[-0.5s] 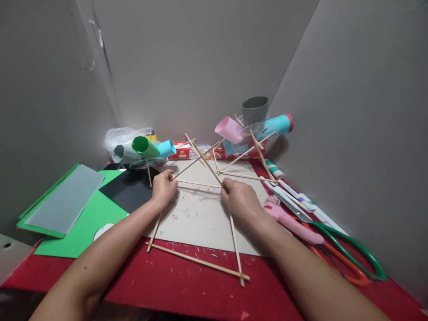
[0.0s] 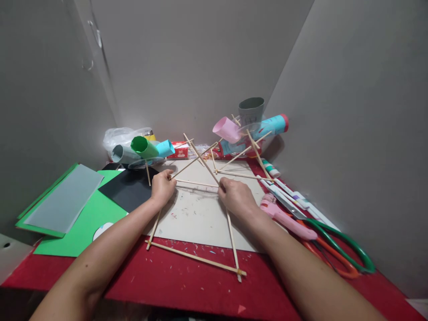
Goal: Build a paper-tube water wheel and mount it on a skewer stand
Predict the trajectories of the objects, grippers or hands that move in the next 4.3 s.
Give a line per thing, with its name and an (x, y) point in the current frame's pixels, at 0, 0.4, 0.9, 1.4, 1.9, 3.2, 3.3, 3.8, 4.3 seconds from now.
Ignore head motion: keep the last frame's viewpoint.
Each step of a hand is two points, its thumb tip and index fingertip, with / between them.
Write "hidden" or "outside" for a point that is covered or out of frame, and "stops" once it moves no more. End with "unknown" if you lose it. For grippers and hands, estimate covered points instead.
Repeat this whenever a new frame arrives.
left hand: (172, 180)/(174, 172) (171, 181)/(172, 171) (175, 181)/(174, 174) (173, 185)/(172, 180) (173, 184)/(173, 181) (176, 183)/(179, 182) (177, 184)/(180, 182) (181, 186)/(180, 183) (176, 177)/(179, 175)

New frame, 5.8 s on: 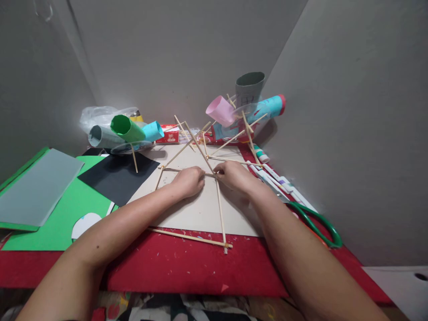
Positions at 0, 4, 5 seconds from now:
left hand: (201, 181)/(203, 182) outside unknown
right hand: (219, 175)/(212, 177) (219, 153)/(226, 165) (183, 142)/(185, 140)

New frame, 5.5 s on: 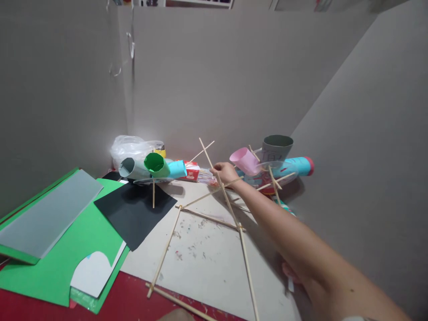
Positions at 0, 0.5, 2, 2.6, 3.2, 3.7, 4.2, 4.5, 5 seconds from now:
crossed pair of wooden skewers: (205, 149) (228, 118) (286, 271) (293, 264) (220, 289) outside outside outside outside
pink hot glue gun: (289, 270) (289, 270) (289, 270) (289, 270) (295, 266) (336, 276) outside outside outside
right hand: (207, 170)/(210, 168) (227, 147)/(231, 150) outside outside (310, 291)/(306, 275) (344, 299)/(336, 278) unknown

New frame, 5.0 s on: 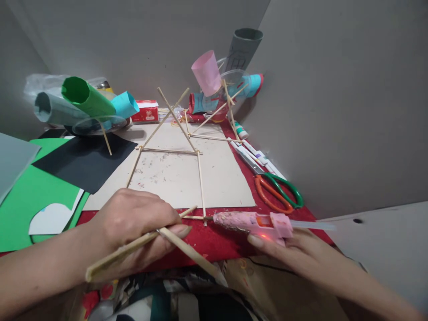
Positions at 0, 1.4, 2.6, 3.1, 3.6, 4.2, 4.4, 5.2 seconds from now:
crossed pair of wooden skewers: (160, 231) (170, 164) (170, 164) (178, 177) (169, 177) (171, 178) (175, 178) (185, 161)
pink hot glue gun: (257, 226) (258, 223) (275, 222) (261, 210) (271, 223) stops
left hand: (184, 227)/(178, 239) (196, 172)/(187, 185) (193, 174)/(184, 186) (197, 189)/(184, 202) (191, 189)/(178, 201) (191, 190)/(175, 204) (193, 191)/(177, 204) (201, 175)/(195, 184)
right hand: (249, 231)/(277, 264) (247, 234)/(251, 249) (260, 233)/(254, 242) (260, 218)/(258, 211) (231, 196)/(235, 208) (204, 190)/(207, 198) stops

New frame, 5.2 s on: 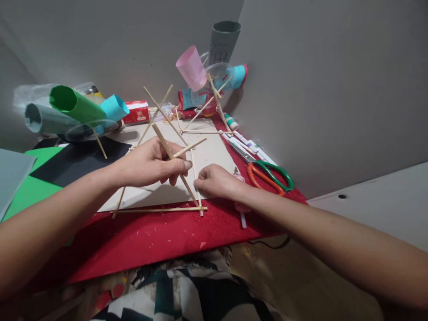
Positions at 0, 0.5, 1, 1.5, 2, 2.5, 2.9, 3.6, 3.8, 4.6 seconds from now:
skewer stand with square base: (165, 145) (164, 140) (156, 143) (155, 144) (156, 144) (155, 148) (157, 149) stops
crossed pair of wooden skewers: (173, 157) (175, 156) (176, 158) (177, 158) (178, 159) (175, 162) (173, 164) (174, 164) stops
left hand: (189, 169)/(184, 178) (194, 167)/(187, 178) (193, 168)/(187, 181) (195, 170)/(188, 182) (194, 169)/(187, 183) (196, 176)/(187, 183) (194, 176)/(181, 189) (195, 177)/(183, 189) stops
right hand: (198, 183)/(202, 190) (208, 193)/(209, 202) (206, 209)/(206, 218) (205, 209)/(203, 219) (203, 210)/(204, 219) (212, 220)/(210, 226) (207, 218)/(205, 221) stops

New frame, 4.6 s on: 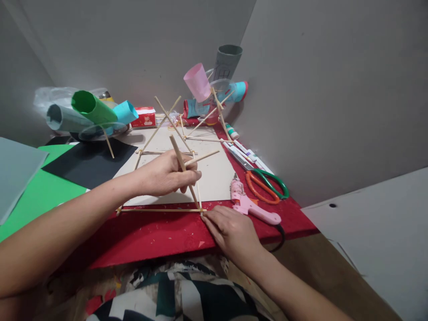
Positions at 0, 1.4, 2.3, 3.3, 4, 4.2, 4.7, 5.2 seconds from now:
skewer stand with square base: (165, 152) (147, 160) (155, 159) stops
crossed pair of wooden skewers: (183, 165) (176, 171) stops
left hand: (200, 178)/(188, 188) (181, 195)/(182, 181) (115, 215)/(116, 218) (112, 218)/(114, 221) (117, 217)/(124, 219) (119, 216)/(123, 219) (126, 210)/(123, 220) (126, 210)/(122, 220)
right hand: (205, 215)/(203, 222) (138, 192)/(142, 209) (131, 195)/(134, 201) (133, 196)/(134, 204) stops

